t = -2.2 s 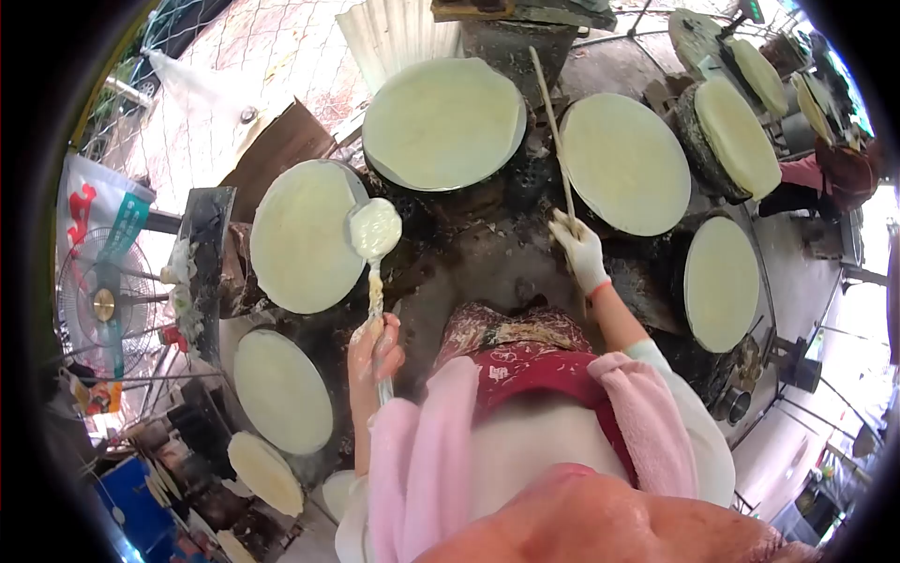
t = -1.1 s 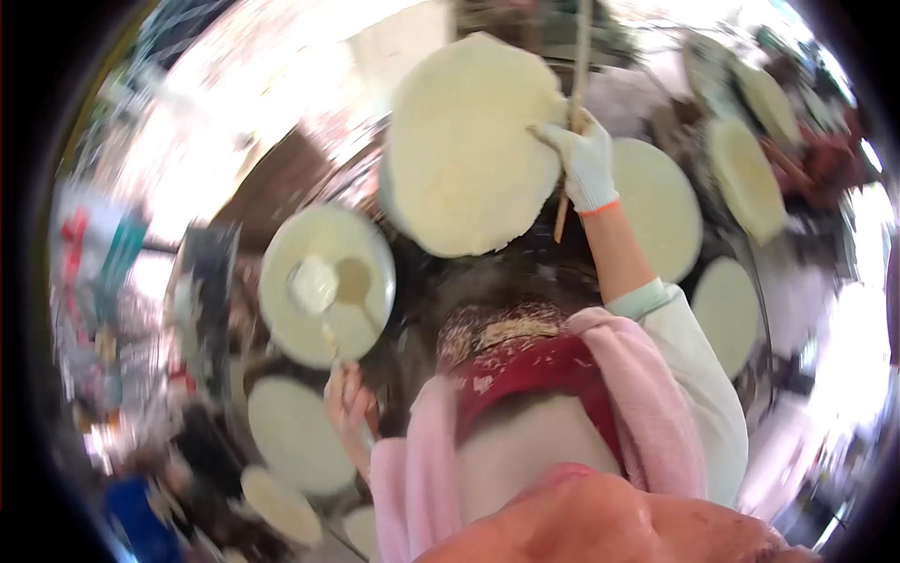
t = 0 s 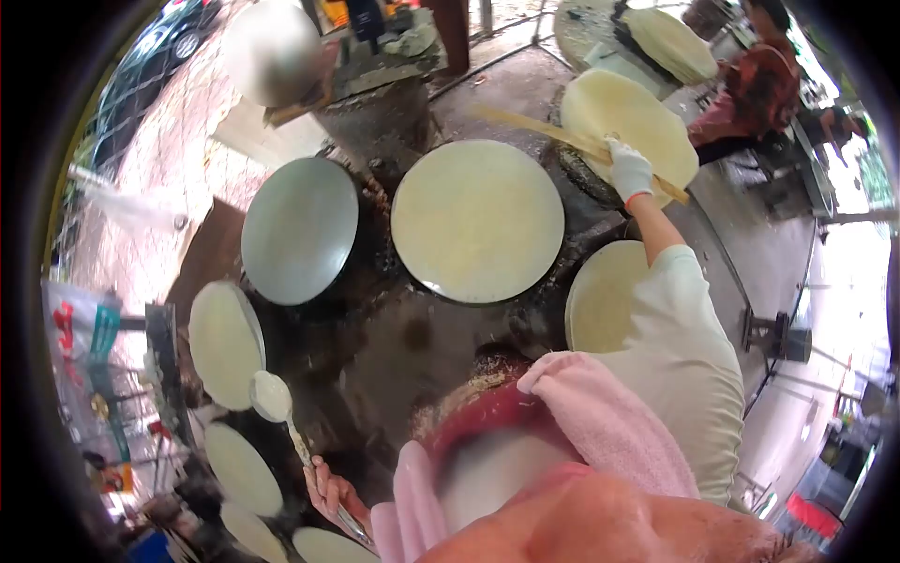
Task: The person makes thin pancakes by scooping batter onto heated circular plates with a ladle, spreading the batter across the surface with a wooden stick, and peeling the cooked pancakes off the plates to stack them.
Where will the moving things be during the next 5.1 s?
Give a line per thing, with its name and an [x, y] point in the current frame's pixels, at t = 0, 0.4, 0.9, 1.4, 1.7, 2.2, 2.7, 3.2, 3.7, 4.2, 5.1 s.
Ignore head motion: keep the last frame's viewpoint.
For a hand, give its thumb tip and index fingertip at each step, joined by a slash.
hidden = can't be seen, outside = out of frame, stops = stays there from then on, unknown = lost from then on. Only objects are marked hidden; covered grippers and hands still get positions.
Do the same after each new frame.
metal ladle: [295, 436] [358, 559] outside outside outside outside outside [313, 403] [295, 207] [208, 233] [215, 316]
long wooden stick: [584, 146] [491, 163] [400, 528] [422, 548] [466, 549] [417, 561] [376, 499] [470, 339] [339, 213] [319, 207] [280, 216]
left hand: [302, 474]/[314, 460] outside outside outside outside outside outside [307, 418]/[327, 418] [298, 213]/[305, 220] [233, 260]/[225, 254] [232, 334]/[236, 336]
right hand: [612, 152]/[609, 141] [544, 218]/[545, 193] [424, 521]/[405, 516] [442, 547]/[428, 536] [480, 542]/[479, 532] [457, 552]/[439, 546] [440, 508]/[428, 488] [505, 384]/[506, 361] [362, 252]/[372, 233] [327, 251]/[342, 237] [310, 232]/[318, 226]

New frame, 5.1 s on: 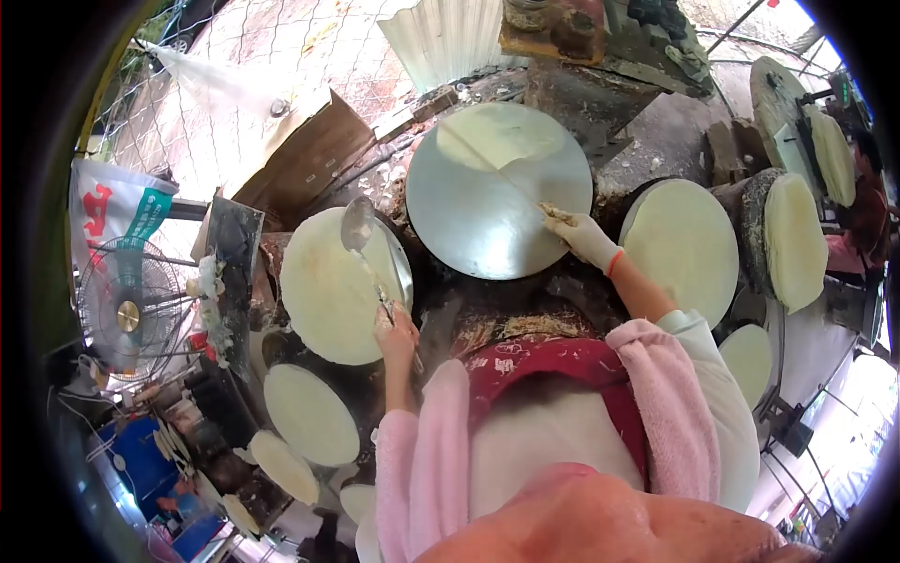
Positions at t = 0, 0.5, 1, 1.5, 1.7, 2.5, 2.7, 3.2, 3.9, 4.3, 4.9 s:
metal ladle: [371, 272] [385, 289] [387, 295] [383, 274] [396, 238] [375, 283] [350, 302] [364, 330] [412, 349] [423, 325] [433, 313]
long wooden stick: [506, 176] [534, 166] [518, 164] [499, 198] [523, 165] [451, 261] [463, 257] [520, 251] [553, 252] [567, 228] [599, 224]
left hand: [397, 303]/[400, 305] [414, 315]/[415, 320] [413, 318]/[414, 324] [401, 296]/[394, 300] [408, 269]/[400, 275] [394, 332]/[390, 329] [370, 345]/[371, 343] [387, 364]/[390, 367] [438, 382]/[441, 384] [448, 367]/[450, 366] [453, 355]/[454, 355]
right hand: [555, 221]/[552, 209] [571, 192]/[565, 177] [568, 184]/[558, 175] [569, 196]/[558, 191] [579, 179]/[567, 169] [461, 290]/[459, 294] [465, 287]/[474, 286] [528, 287]/[539, 290] [583, 286]/[594, 287] [586, 267]/[602, 243] [584, 268]/[591, 246]

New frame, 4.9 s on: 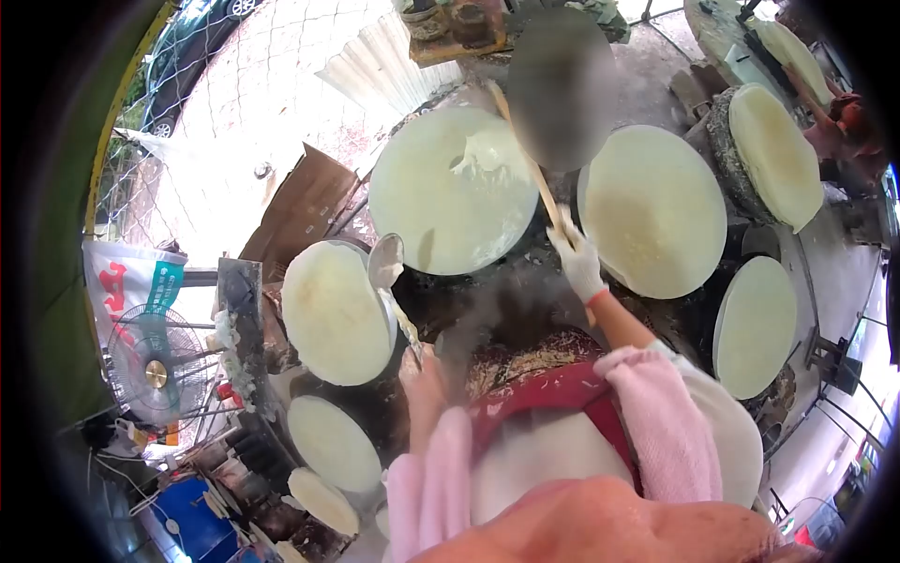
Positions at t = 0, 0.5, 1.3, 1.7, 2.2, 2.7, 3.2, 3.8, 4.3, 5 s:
metal ladle: [399, 312] [404, 249] [419, 226] [366, 229] [409, 274] [426, 223] [551, 208] [712, 238] [713, 221] [633, 134]
long wooden stick: [543, 190] [531, 201] [470, 260] [471, 270] [610, 137] [714, 129] [787, 176] [827, 213] [797, 256] [710, 245]
thin round pancake: [654, 211] [654, 211] [654, 211] [654, 211] [659, 211] [683, 218] [810, 167] [769, 156] stops
left hand: [426, 349]/[429, 350] [420, 267]/[426, 275] [429, 227]/[430, 230] [355, 253]/[371, 256] [387, 292]/[411, 296] [408, 240]/[429, 254] [533, 221]/[551, 237] [700, 256]/[713, 269] [717, 233]/[706, 247] [633, 189]/[617, 169]
right hand: [540, 237]/[543, 214] [557, 241]/[557, 232] [478, 292]/[482, 280] [486, 295]/[489, 276] [582, 178]/[631, 169] [710, 178]/[724, 162] unknown

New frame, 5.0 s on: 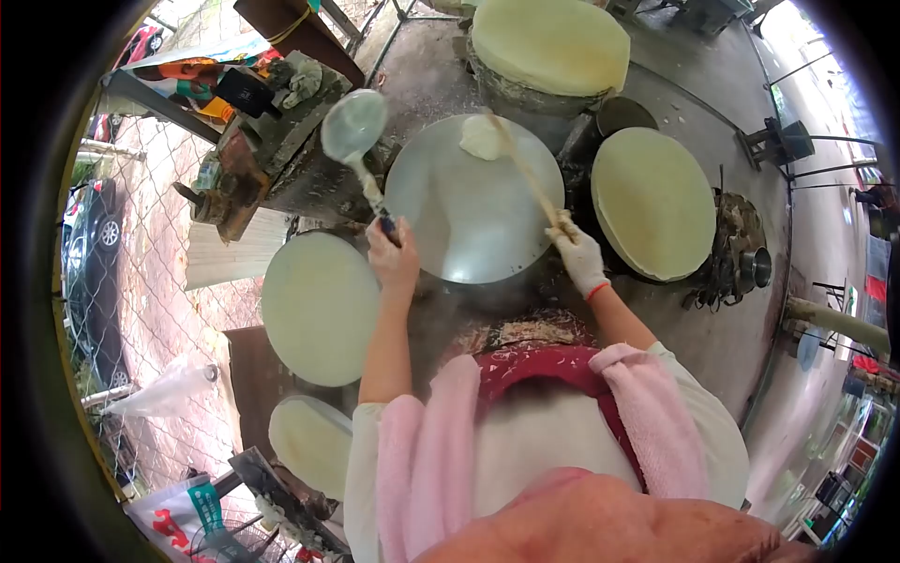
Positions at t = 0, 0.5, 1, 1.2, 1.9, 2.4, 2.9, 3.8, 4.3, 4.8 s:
metal ladle: [368, 180] [382, 252] [382, 276] [380, 294] [409, 330] [404, 318] [426, 320] [407, 355] [444, 362] [471, 339]
long wooden stick: [533, 183] [503, 195] [499, 191] [488, 175] [496, 160] [486, 200] [504, 222] [513, 263] [516, 268] [551, 224]
left hand: [403, 222]/[382, 217] [411, 293]/[407, 282] [410, 311]/[409, 311] [417, 318]/[420, 319] [444, 349]/[450, 353] [440, 343]/[431, 336] [448, 341]/[441, 346] [438, 398]/[434, 391] [479, 387]/[484, 384] [508, 368]/[510, 365]
right hand: [554, 232]/[556, 220] [532, 234]/[534, 224] [538, 209]/[533, 200] [539, 198]/[534, 195] [535, 164]/[527, 163] [549, 180]/[537, 179] [564, 204]/[550, 203] [511, 287]/[512, 295] [556, 280]/[560, 279] [582, 252]/[584, 229]

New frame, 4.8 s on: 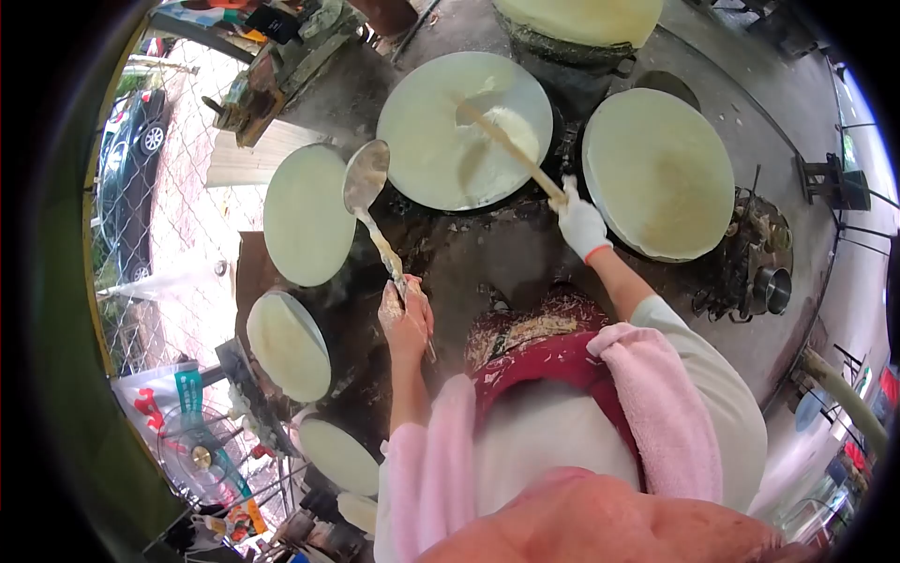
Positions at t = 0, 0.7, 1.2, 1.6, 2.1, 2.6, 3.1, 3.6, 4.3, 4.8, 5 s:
metal ladle: [381, 245] [394, 235] [420, 235] [430, 143] [449, 176] [343, 280] [327, 475] [407, 539] [414, 523] [404, 478] [432, 462]
long wooden stick: [527, 165] [554, 136] [538, 178] [525, 176] [486, 220] [542, 191] [310, 353] [273, 293] [248, 357] outside outside
thin round pancake: [287, 346] [287, 346] [287, 346] [287, 346] [287, 346] [287, 346] [287, 346] [298, 336] [286, 387] outside outside
left hand: [412, 283]/[417, 282] [421, 273]/[426, 277] [444, 262]/[449, 269] [443, 152]/[446, 159] [453, 170]/[454, 174] [346, 300]/[356, 301] [336, 481]/[344, 478] [413, 541]/[414, 532] [430, 532]/[430, 522] [418, 493]/[424, 486] [445, 482]/[449, 472]
right hand: [554, 199]/[565, 178] [547, 171]/[555, 151] [555, 197]/[551, 192] [553, 219]/[553, 204] [502, 236]/[501, 236] [532, 220]/[531, 204] [316, 365]/[325, 357] [283, 307]/[281, 298] [256, 379]/[246, 349] outside outside

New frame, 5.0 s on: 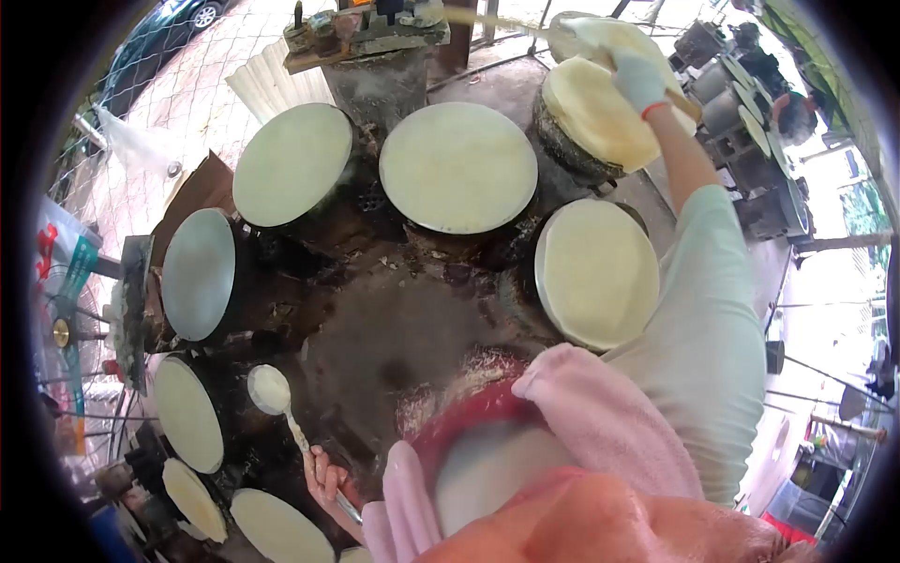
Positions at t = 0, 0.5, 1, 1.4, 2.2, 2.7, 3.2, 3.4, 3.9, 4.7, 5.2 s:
metal ladle: [298, 434] [338, 471] outside outside outside outside outside [328, 527] [164, 284] [133, 304] [160, 335]
long wooden stick: [570, 39] [562, 122] [438, 376] [363, 525] [428, 547] [368, 544] [334, 464] [328, 390] [259, 229] [201, 248] [194, 265]
thin round pancake: [612, 101] [586, 111] stops
left hand: [304, 462]/[313, 451] [363, 503]/[354, 483] outside outside outside outside outside [330, 538]/[341, 531] [165, 286]/[177, 286] [153, 310]/[148, 309] [170, 347]/[172, 347]
right hand: [615, 66]/[608, 51] [580, 134]/[588, 130] [483, 219]/[482, 200] [397, 520]/[382, 509] [451, 538]/[448, 530] [428, 532]/[406, 524] [391, 472]/[378, 452] [385, 409]/[377, 388] [289, 250]/[291, 232] [212, 273]/[224, 263] [203, 273]/[212, 267]

